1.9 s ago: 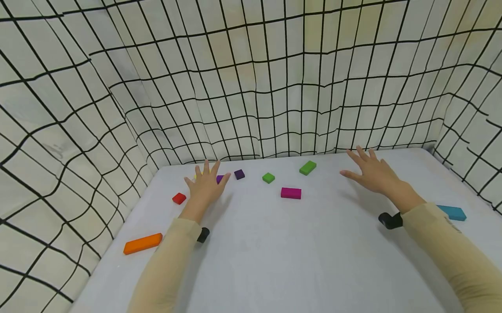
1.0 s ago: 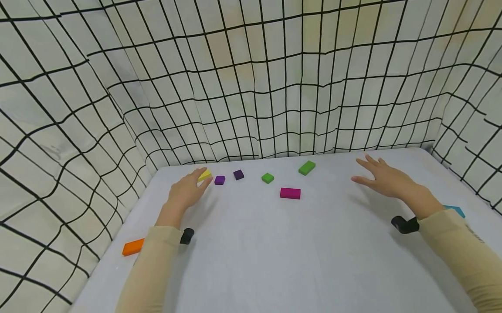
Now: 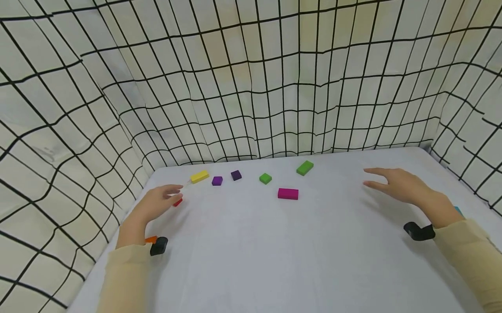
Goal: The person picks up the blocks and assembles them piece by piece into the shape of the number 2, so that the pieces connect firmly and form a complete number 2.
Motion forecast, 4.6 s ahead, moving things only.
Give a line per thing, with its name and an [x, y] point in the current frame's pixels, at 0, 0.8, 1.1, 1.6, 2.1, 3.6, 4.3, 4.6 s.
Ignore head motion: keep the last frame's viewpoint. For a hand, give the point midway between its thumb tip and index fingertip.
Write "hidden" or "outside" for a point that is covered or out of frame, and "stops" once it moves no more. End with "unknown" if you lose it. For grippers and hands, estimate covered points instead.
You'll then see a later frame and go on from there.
long orange block: [150, 241] [150, 241] [150, 241] [150, 241] [140, 248] [146, 243] [158, 236] [164, 234]
blue rectangular block: [458, 210] [458, 210] [458, 210] [458, 210] [458, 210] [442, 211] [434, 210] [430, 210]
left hand: [175, 191] [161, 212] [157, 218] [146, 229] [143, 237] [150, 237] [161, 231] [165, 229]
right hand: [354, 177] [371, 189] [380, 190] [395, 194] [413, 200] [423, 210] [415, 208] [409, 208]

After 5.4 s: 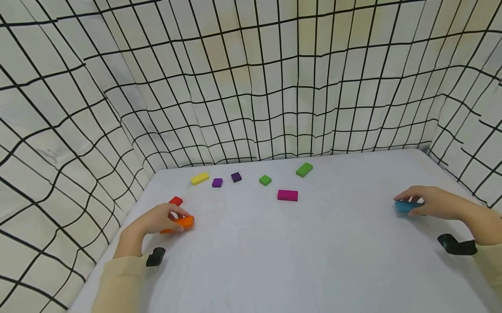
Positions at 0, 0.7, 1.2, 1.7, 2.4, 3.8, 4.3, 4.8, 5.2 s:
long orange block: [179, 224] [191, 221] [198, 220] [202, 221] [214, 218] [238, 224] [245, 228] [255, 232] [262, 237]
blue rectangular block: [409, 207] [395, 207] [385, 210] [373, 216] [363, 216] [337, 221] [332, 226] [326, 227] [322, 228]
left hand: [179, 223] [190, 221] [198, 220] [201, 221] [213, 219] [236, 226] [242, 230] [253, 234] [261, 239]
right hand: [390, 207] [376, 208] [365, 212] [354, 218] [344, 219] [320, 224] [316, 228] [309, 230] [306, 231]

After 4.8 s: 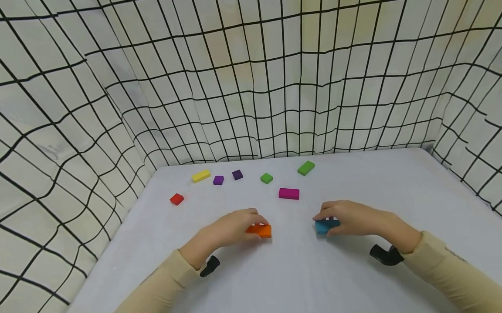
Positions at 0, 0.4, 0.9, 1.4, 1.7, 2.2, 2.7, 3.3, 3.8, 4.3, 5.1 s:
long orange block: [256, 230] [263, 235] [271, 238] [274, 239] [277, 239] stops
blue rectangular block: [327, 226] [324, 227] [319, 230] [315, 234] [313, 234] [310, 236] stops
left hand: [254, 232] [262, 238] [269, 240] [272, 240] [275, 241] [279, 243] [280, 243] [272, 245] [258, 244] stops
right hand: [310, 229] [307, 230] [302, 232] [299, 237] [297, 238] [294, 240] [293, 242] [297, 239] [305, 239] stops

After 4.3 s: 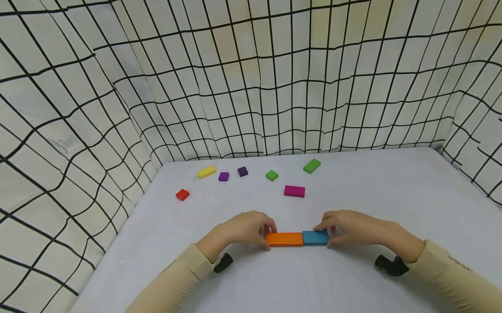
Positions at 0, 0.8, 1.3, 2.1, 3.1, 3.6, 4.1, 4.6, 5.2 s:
left hand: [264, 241] [264, 241] [263, 241] [259, 210] [275, 187] [282, 188] [290, 190] [289, 191] [284, 192]
right hand: [310, 239] [311, 239] [310, 239] [300, 239] [293, 240] stops

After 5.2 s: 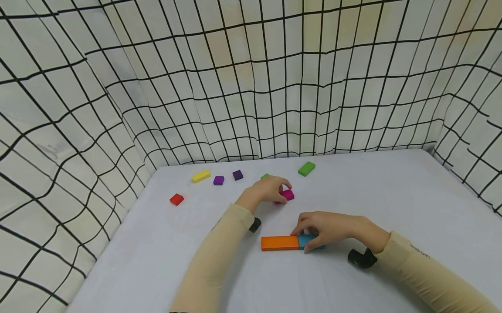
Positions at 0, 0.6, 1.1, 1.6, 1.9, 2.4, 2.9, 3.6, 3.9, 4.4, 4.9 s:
magenta rectangular block: [285, 197] [281, 200] [277, 203] [273, 208] [272, 212] [271, 214] [272, 218] [274, 222] stops
left hand: [279, 195] [275, 197] [270, 199] [266, 203] [265, 206] [264, 210] [264, 213] [265, 217] stops

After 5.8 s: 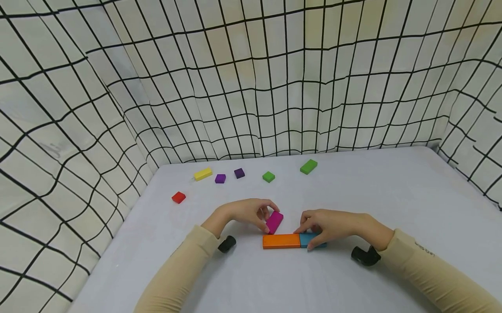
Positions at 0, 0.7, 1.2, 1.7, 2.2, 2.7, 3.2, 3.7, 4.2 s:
left hand: [264, 221] [265, 222] [265, 222] [265, 220] [264, 221] [265, 220] [262, 222] [260, 220] [256, 227]
right hand: [291, 242] [291, 242] [293, 241] [293, 242] [293, 241] [293, 242] [293, 242] [293, 238] [298, 190]

